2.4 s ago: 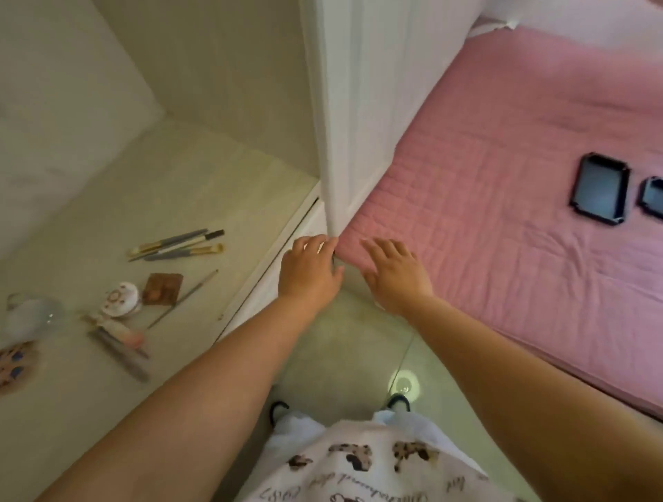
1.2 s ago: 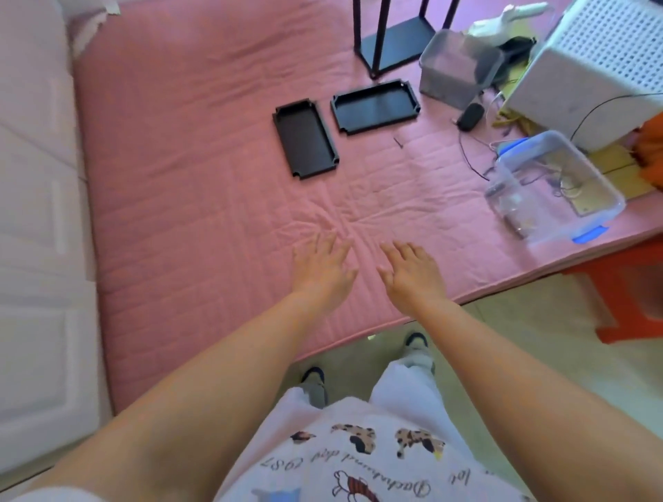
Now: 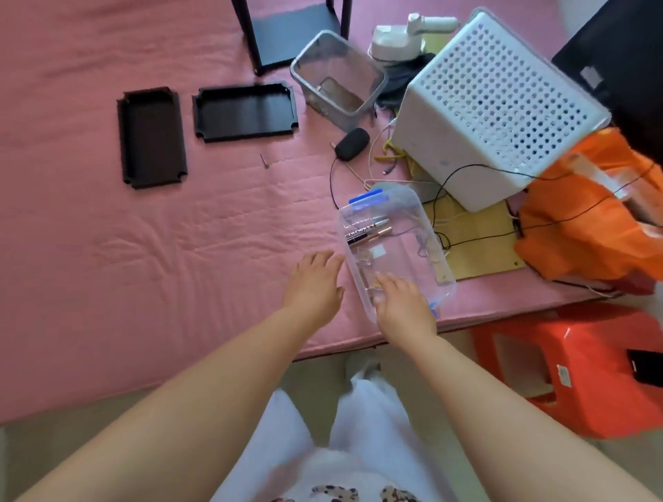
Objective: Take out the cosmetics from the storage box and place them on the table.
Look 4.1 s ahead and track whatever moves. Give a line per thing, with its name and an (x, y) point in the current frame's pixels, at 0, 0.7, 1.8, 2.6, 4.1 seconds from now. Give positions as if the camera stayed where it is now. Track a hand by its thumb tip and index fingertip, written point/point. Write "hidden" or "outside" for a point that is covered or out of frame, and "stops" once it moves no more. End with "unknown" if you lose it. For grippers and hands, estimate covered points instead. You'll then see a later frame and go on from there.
black lipstick: (357, 239) (357, 239) (357, 239) (357, 239) (376, 247)
left hand: (341, 282)/(340, 249) (382, 271)/(372, 264) (369, 249)/(359, 251) (379, 257)/(362, 248) (363, 243)/(363, 240)
right hand: (377, 294)/(378, 268) (397, 287)/(390, 276) (392, 258)/(388, 252) (384, 242)/(379, 237) (381, 243)/(386, 243)

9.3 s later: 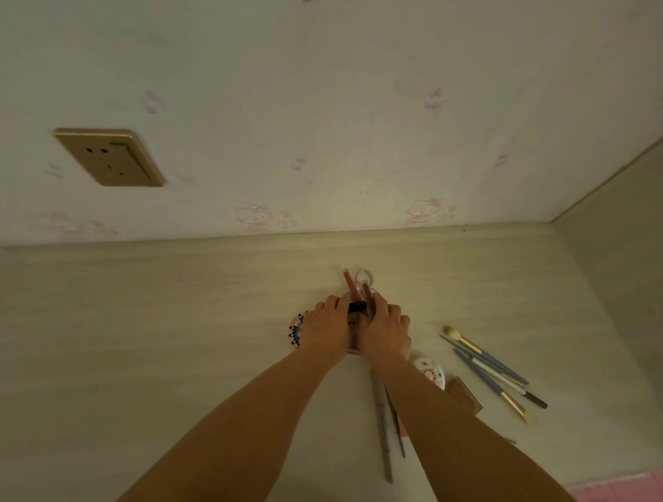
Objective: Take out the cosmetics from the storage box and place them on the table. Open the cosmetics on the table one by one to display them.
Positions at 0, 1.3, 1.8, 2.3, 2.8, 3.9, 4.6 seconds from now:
round rose-gold compact with blue pattern: (297, 330) (322, 327) (319, 330) (295, 332) (211, 327) (202, 309) (198, 319)
black lipstick: (357, 307) (357, 376) stops
red Colorkey lip gloss with silver cap: (351, 286) (359, 302) (355, 318) (330, 323) (354, 333) stops
brown Colorkey lip gloss with gold cap: (368, 295) (389, 297) (396, 312) (403, 327) stops
left hand: (349, 315)/(347, 289) (327, 344)/(325, 306) (319, 347)/(324, 307) (304, 352)/(285, 309) (230, 344)/(210, 303) (209, 320)/(199, 288) (194, 329)/(202, 289)
right hand: (363, 311)/(376, 291) (361, 335)/(372, 299) (367, 334)/(381, 314) (334, 326)/(330, 314) (233, 319)/(218, 332) (212, 308)/(193, 302) (203, 317)/(187, 307)

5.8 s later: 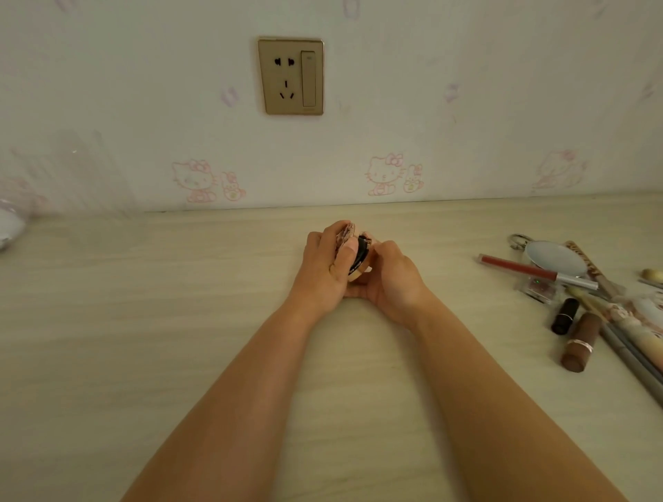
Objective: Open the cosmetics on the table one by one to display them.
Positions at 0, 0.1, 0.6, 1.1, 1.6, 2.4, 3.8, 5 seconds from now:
round rose-gold compact with blue pattern: (354, 252) (353, 250) (346, 251) (340, 252) (338, 251) (326, 219) stops
round silver compact with key ring: (554, 258) (554, 258) (554, 258) (554, 258) (554, 258) (554, 258) (554, 258) (567, 250)
left hand: (349, 236)/(347, 218) (346, 235)/(343, 217) (342, 227)/(334, 214) (323, 219)/(329, 224) (319, 220)/(324, 248) (309, 200)/(312, 226) (531, 296)/(537, 284) (585, 272)/(550, 231)
right hand: (365, 248)/(335, 247) (363, 243)/(335, 239) (356, 252)/(354, 233) (352, 260)/(343, 249) (340, 262)/(344, 250) (330, 228)/(332, 214) (580, 300)/(567, 281) (591, 295)/(584, 268)

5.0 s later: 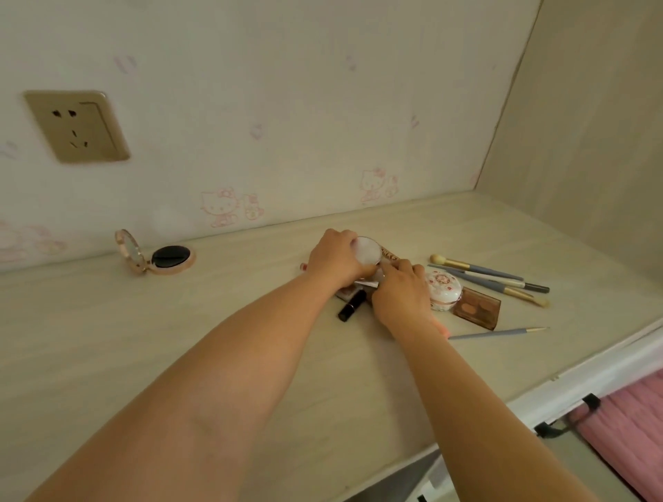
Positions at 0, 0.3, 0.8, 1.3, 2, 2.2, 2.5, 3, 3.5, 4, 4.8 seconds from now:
round silver compact with key ring: (366, 250) (329, 224) (175, 303) (161, 315) (159, 319) (157, 316) (162, 316) (159, 314) (154, 315) (179, 318) (223, 268)
left hand: (379, 266)/(357, 236) (346, 226)/(309, 195) (172, 292)/(168, 284) (185, 327)/(156, 275) (187, 336)/(159, 280) (181, 334)/(157, 279) (153, 319)/(130, 278) (121, 306)/(112, 276) (112, 301)/(114, 274) (153, 300)/(134, 277) (214, 264)/(191, 242)
right hand: (385, 284)/(383, 262) (352, 235)/(339, 219) (181, 286)/(130, 307) (182, 294)/(126, 313) (178, 306)/(123, 331) (179, 305)/(128, 321) (186, 302)/(144, 308) (188, 308)/(142, 314) (181, 298)/(185, 276) (166, 343)/(209, 301) (213, 286)/(244, 262)

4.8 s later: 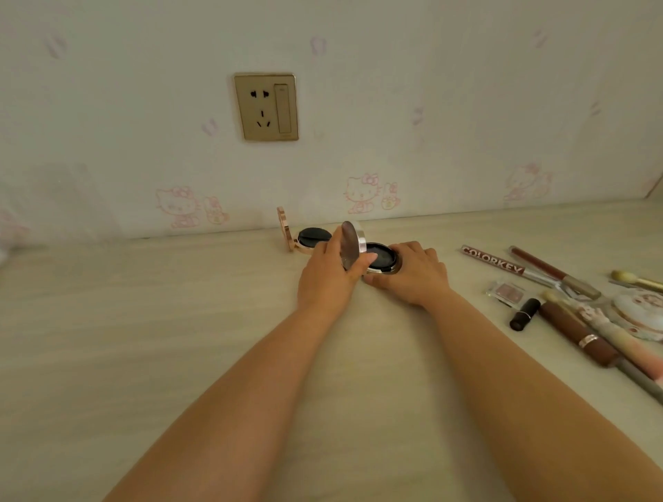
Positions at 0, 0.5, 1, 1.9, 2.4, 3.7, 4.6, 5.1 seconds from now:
round silver compact with key ring: (372, 255) (374, 234) stops
round white decorated compact: (642, 314) (642, 314) (642, 314) (642, 314) (635, 305) (506, 265) (361, 311) (368, 299)
left hand: (372, 249)/(344, 225) (368, 230)/(347, 226) (366, 234)/(347, 223) (419, 293)/(408, 270) (602, 319)/(599, 292) (553, 285)/(505, 237) (374, 310)/(362, 311) (376, 293)/(360, 314)
right hand: (361, 272)/(384, 252) (363, 249)/(386, 237) (365, 246)/(389, 237) (442, 301)/(436, 285) outside/(654, 311) (556, 289)/(548, 258) (387, 298)/(359, 307) (399, 288)/(368, 314)

